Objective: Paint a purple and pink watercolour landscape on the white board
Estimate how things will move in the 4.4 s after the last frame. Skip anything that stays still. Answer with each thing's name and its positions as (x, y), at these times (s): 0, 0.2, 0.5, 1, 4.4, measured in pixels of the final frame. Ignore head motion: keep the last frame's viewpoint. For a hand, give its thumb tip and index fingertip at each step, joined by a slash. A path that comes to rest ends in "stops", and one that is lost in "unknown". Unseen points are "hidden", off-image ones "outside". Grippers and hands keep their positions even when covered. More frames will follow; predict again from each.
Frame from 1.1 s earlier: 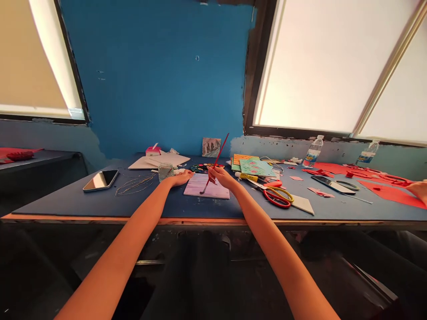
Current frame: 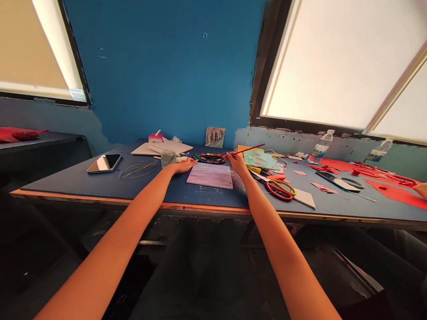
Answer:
long red paintbrush: (242, 151) (244, 148) (246, 147) (246, 146) (221, 140)
right hand: (226, 151)/(224, 157) (234, 151)/(231, 156) (236, 151)/(234, 156) (238, 150)/(236, 155) (209, 139)/(207, 152)

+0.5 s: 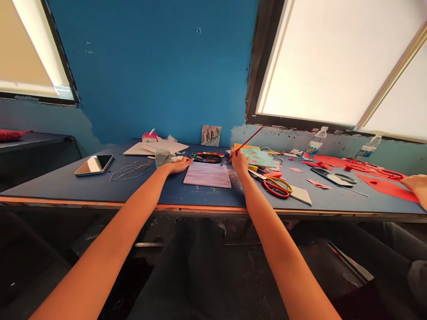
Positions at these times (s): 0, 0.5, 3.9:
long red paintbrush: (243, 145) (243, 144) (217, 138)
right hand: (233, 149)/(231, 154) (235, 149)/(233, 153) (206, 138)/(204, 151)

